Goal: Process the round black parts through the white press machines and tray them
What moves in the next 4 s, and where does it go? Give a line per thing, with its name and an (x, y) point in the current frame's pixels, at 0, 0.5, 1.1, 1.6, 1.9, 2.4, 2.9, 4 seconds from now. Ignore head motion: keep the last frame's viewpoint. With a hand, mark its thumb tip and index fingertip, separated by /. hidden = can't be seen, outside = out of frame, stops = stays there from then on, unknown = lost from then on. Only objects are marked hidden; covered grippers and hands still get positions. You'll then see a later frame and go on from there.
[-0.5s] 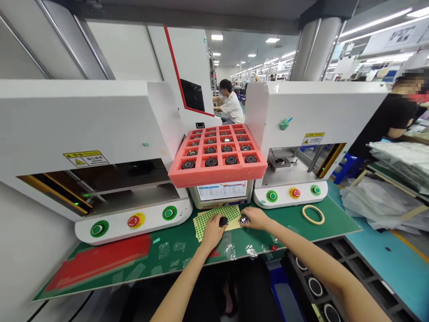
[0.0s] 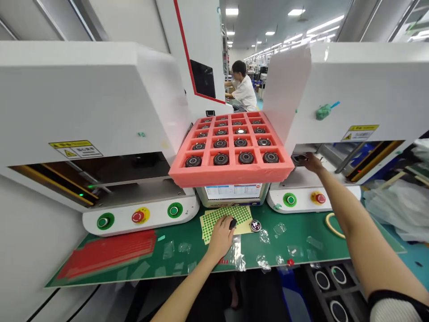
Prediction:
round black watch case with silver rim: (300, 159) (303, 157) (305, 308) hidden hidden hidden hidden hidden
left hand: (232, 228)/(234, 219) (232, 228)/(234, 219) (252, 264)/(260, 272) outside unknown
right hand: (302, 154)/(303, 154) (305, 143)/(303, 145) (301, 289)/(300, 263) unknown

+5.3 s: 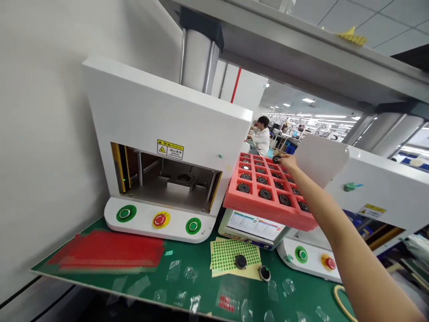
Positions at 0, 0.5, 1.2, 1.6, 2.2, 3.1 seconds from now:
round black watch case: (184, 177) (184, 177) (184, 177) (184, 177) (183, 180) (221, 268)

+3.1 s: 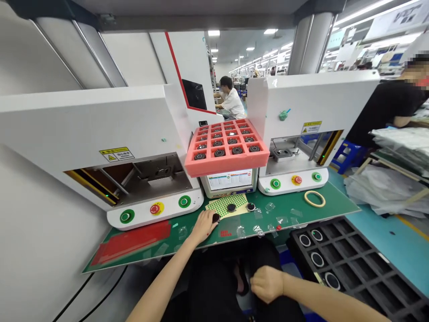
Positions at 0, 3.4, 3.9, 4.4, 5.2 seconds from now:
round black watch case: (216, 217) (212, 221) (216, 219) (215, 215) (240, 285)
right hand: (254, 288)/(258, 288) (277, 145)/(279, 143) (238, 191)/(241, 191) (228, 190)/(229, 189) (255, 279)/(253, 279)

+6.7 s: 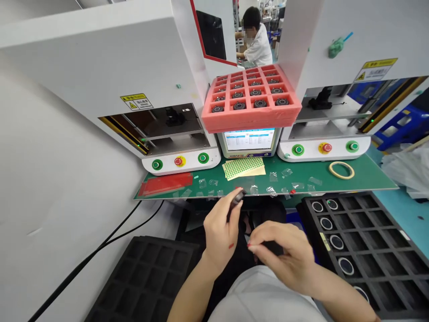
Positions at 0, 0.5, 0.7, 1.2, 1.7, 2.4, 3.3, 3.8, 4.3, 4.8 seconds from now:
round black watch case: (237, 199) (241, 201) (241, 201) (243, 211) (251, 212) (258, 208) (295, 225) (267, 211) (266, 186) (262, 185)
left hand: (237, 206)/(240, 192) (239, 210)/(243, 192) (242, 205)/(244, 197) (246, 206)/(250, 210) (246, 201)/(257, 215) (264, 205)/(265, 210) (299, 219)/(299, 228) (264, 213)/(263, 213) (226, 186)/(228, 188) (229, 168)/(224, 167)
right hand: (253, 245)/(252, 250) (229, 242)/(240, 240) (254, 204)/(261, 215) (272, 189)/(269, 194) (260, 214)/(267, 223) (279, 215)/(285, 224) (312, 241)/(299, 228) (270, 208)/(269, 204) (265, 181)/(267, 181) (265, 184)/(264, 182)

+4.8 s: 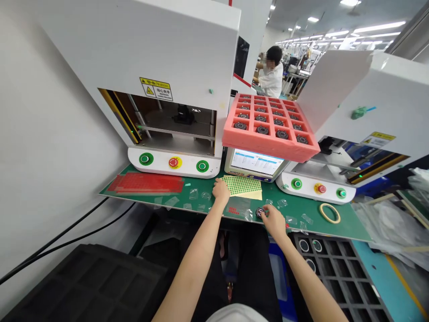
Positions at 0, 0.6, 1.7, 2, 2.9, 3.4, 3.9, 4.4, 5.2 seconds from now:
round black watch case: (260, 213) (262, 213) (262, 213) (262, 213) (261, 212) (260, 211) (265, 213) (271, 258) (258, 260)
black foam tray with ringed parts: (335, 279) (335, 279) (335, 279) (335, 279) (335, 279) (335, 279) (335, 279) (335, 279) outside
left hand: (228, 185)/(222, 182) (228, 193)/(227, 191) (227, 194)/(228, 187) (227, 195)/(228, 187) (227, 209)/(227, 205) (224, 218)/(225, 213) (237, 221)/(237, 218) (267, 258)/(271, 256) (253, 260)/(258, 259)
right hand: (263, 212)/(262, 210) (231, 190)/(231, 189) (228, 188)/(228, 189) (227, 189)/(227, 190) (257, 212)/(259, 215) (258, 211)/(262, 211) (259, 214)/(262, 205) (292, 266)/(296, 259) outside

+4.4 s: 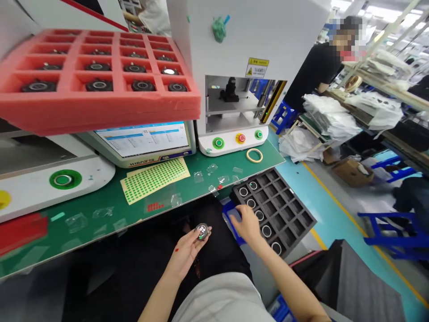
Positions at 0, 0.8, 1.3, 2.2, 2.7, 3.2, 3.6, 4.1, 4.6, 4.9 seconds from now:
round black watch case: (202, 232) (196, 239) (220, 226) (258, 196) (257, 195) hidden hidden hidden hidden hidden
black foam tray with ringed parts: (273, 213) (280, 229) (299, 217) (301, 210) (298, 211) (277, 211) (278, 212) hidden hidden hidden
left hand: (202, 232)/(206, 227) (195, 240)/(200, 235) (222, 224)/(224, 224) (261, 195)/(259, 195) (261, 195)/(258, 194) (226, 225)/(230, 220) (135, 301)/(140, 299) outside outside outside
right hand: (231, 220)/(233, 212) (260, 251)/(258, 244) (281, 224)/(281, 217) (281, 217)/(281, 210) (277, 219)/(277, 212) (256, 221)/(254, 212) (246, 220)/(246, 212) (205, 248)/(217, 248) (202, 245)/(214, 247) (200, 248)/(212, 250)

